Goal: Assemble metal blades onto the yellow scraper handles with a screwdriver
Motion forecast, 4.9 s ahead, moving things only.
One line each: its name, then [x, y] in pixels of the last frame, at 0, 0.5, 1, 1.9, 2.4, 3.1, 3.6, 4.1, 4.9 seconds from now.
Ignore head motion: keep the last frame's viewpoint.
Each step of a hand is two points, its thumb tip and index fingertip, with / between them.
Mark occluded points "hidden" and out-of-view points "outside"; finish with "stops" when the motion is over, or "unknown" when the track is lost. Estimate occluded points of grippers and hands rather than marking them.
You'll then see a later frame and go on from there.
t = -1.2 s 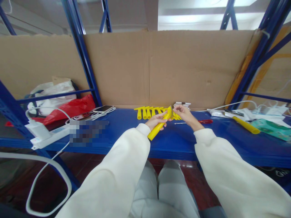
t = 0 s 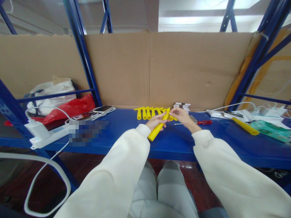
right hand: [167, 113]/[171, 113] [167, 112]/[171, 113] [167, 113]/[171, 114] [166, 114]/[171, 115] [168, 112]/[172, 113] [172, 104]/[176, 106] [174, 102]/[175, 105] stops

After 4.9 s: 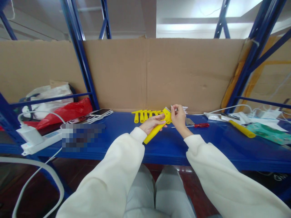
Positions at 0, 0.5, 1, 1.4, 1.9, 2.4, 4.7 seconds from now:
yellow scraper with metal blade: [158, 127] [154, 124] [154, 125] [153, 125] [153, 125] [153, 126] [149, 124]
red-handled screwdriver: [196, 125] [196, 125] [196, 125] [196, 125] [196, 125] [196, 125] [188, 125]
left hand: [166, 123]/[167, 114] [161, 119]/[163, 111] [162, 121]/[163, 112] [162, 123]/[162, 114] [162, 121]/[161, 113] [162, 122]/[162, 114] [156, 118]/[154, 110]
right hand: [171, 106]/[172, 108] [165, 111]/[166, 113] [164, 113]/[164, 115] [161, 115]/[164, 117] [158, 114]/[163, 115] [159, 116]/[161, 114] [192, 125]/[193, 124]

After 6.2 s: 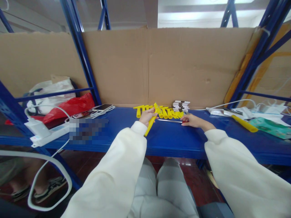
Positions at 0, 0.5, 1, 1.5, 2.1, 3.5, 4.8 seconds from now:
red-handled screwdriver: [180, 121] [183, 116] [182, 112] [182, 112] [182, 110] [181, 112] [182, 115]
right hand: [180, 124]/[181, 122] [185, 117]/[187, 116] [184, 114]/[187, 113] [184, 114]/[187, 114] [187, 112]/[186, 111] [185, 114]/[185, 114] [185, 117]/[185, 116]

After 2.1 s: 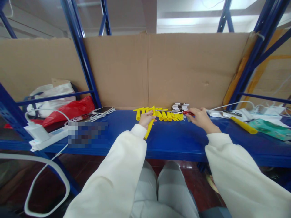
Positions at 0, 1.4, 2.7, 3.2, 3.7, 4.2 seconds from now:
right hand: [186, 114]/[185, 113] [185, 116]/[185, 116] [185, 119]/[184, 118] stops

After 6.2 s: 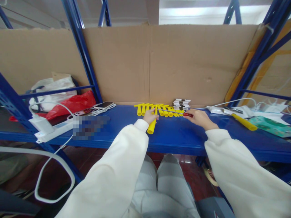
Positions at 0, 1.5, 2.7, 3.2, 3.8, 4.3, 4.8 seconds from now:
right hand: [184, 115]/[185, 115] [184, 116]/[185, 115] [183, 117]/[184, 116] [184, 116]/[184, 116] [183, 120]/[184, 120] [183, 120]/[183, 121] [183, 117]/[183, 116]

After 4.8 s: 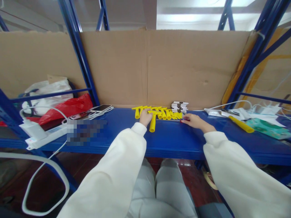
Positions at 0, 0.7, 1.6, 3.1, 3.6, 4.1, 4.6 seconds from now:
yellow scraper with metal blade: [153, 121] [153, 122] [153, 121] hidden [140, 111] [157, 115] [161, 116]
black and white cardboard sleeve: hidden [183, 105] [186, 91] [163, 107] [163, 111] [160, 111] [159, 110]
right hand: [181, 120]/[181, 119] [182, 104]/[187, 102] [188, 93]/[192, 93] [168, 108]/[171, 109] [168, 110]/[170, 111] [165, 113]/[170, 115] [164, 111]/[168, 114]

